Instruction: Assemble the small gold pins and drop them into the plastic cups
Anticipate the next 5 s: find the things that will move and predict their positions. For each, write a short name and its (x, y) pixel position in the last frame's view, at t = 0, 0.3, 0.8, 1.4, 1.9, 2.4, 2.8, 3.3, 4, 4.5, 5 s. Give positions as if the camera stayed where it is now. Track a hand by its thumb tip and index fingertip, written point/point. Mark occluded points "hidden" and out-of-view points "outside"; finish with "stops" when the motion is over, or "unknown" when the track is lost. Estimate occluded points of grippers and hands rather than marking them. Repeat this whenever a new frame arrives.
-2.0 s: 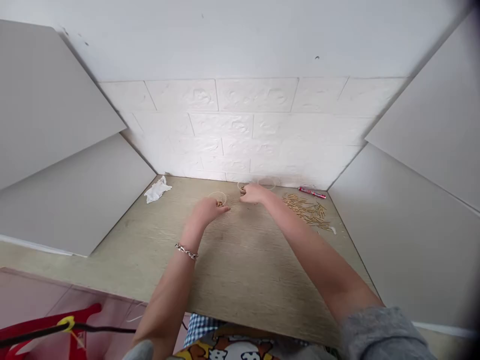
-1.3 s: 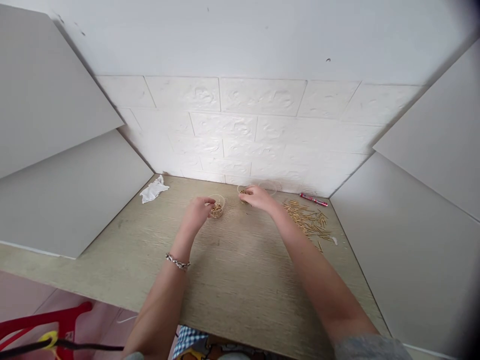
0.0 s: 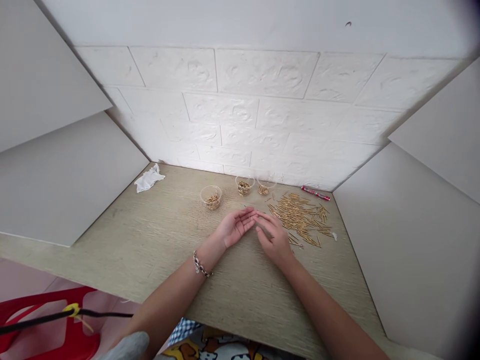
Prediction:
left hand: (247, 213)/(253, 209) (255, 221)/(257, 213) (257, 221)/(261, 211) (258, 225)/(263, 215) (255, 218)/(263, 213) (256, 212)/(263, 210) (259, 214)/(262, 207) (260, 228)/(263, 213) (266, 224)/(266, 225) stops
right hand: (259, 229)/(251, 218) (259, 227)/(254, 220) (257, 227)/(255, 226) (265, 223)/(263, 221) (262, 225)/(258, 226) (262, 228)/(257, 228) (262, 228)/(257, 228) (271, 222)/(268, 222) (268, 224)/(265, 223) (268, 222)/(265, 223) (265, 225)/(266, 230)

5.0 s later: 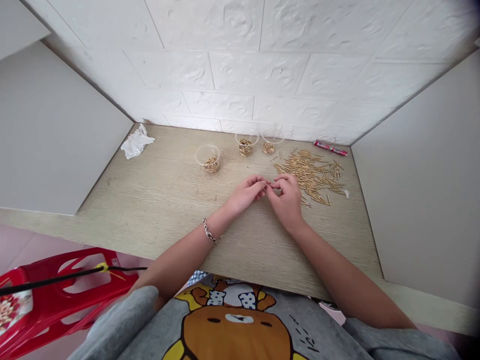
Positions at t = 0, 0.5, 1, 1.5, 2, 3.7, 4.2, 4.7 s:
left hand: (267, 184)/(268, 186) (265, 183)/(266, 185) (267, 182)/(268, 185) (271, 190)/(268, 187) (264, 184)/(264, 172) (280, 207)/(275, 209) (275, 201)/(271, 204) (256, 176)/(256, 186)
right hand: (268, 186)/(269, 191) (267, 186)/(263, 182) (271, 184)/(267, 184) (278, 179)/(273, 182) (270, 184)/(267, 183) unknown

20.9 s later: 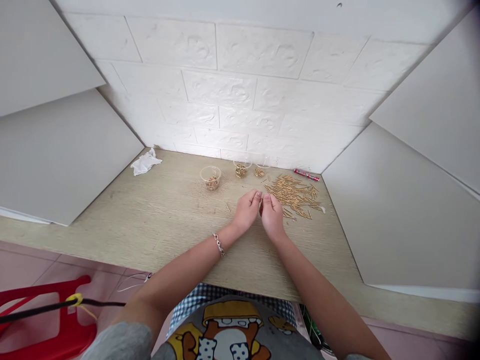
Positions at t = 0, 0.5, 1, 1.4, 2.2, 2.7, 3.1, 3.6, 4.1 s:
small gold pin: (261, 195) (260, 194) (259, 194) (258, 195) (261, 197) (252, 184) (244, 178) hidden hidden
left hand: (260, 192)/(258, 204) (260, 193)/(259, 205) (256, 189)/(261, 197) (258, 190)/(262, 198) (265, 196)/(264, 199) (249, 187)/(254, 184) (241, 180)/(246, 177) (239, 180)/(245, 176) (242, 194)/(253, 195)
right hand: (266, 194)/(265, 207) (265, 194)/(261, 205) (270, 194)/(263, 197) (260, 198)/(255, 195) (263, 194)/(263, 205) (261, 198)/(261, 208) (256, 203)/(257, 209) stops

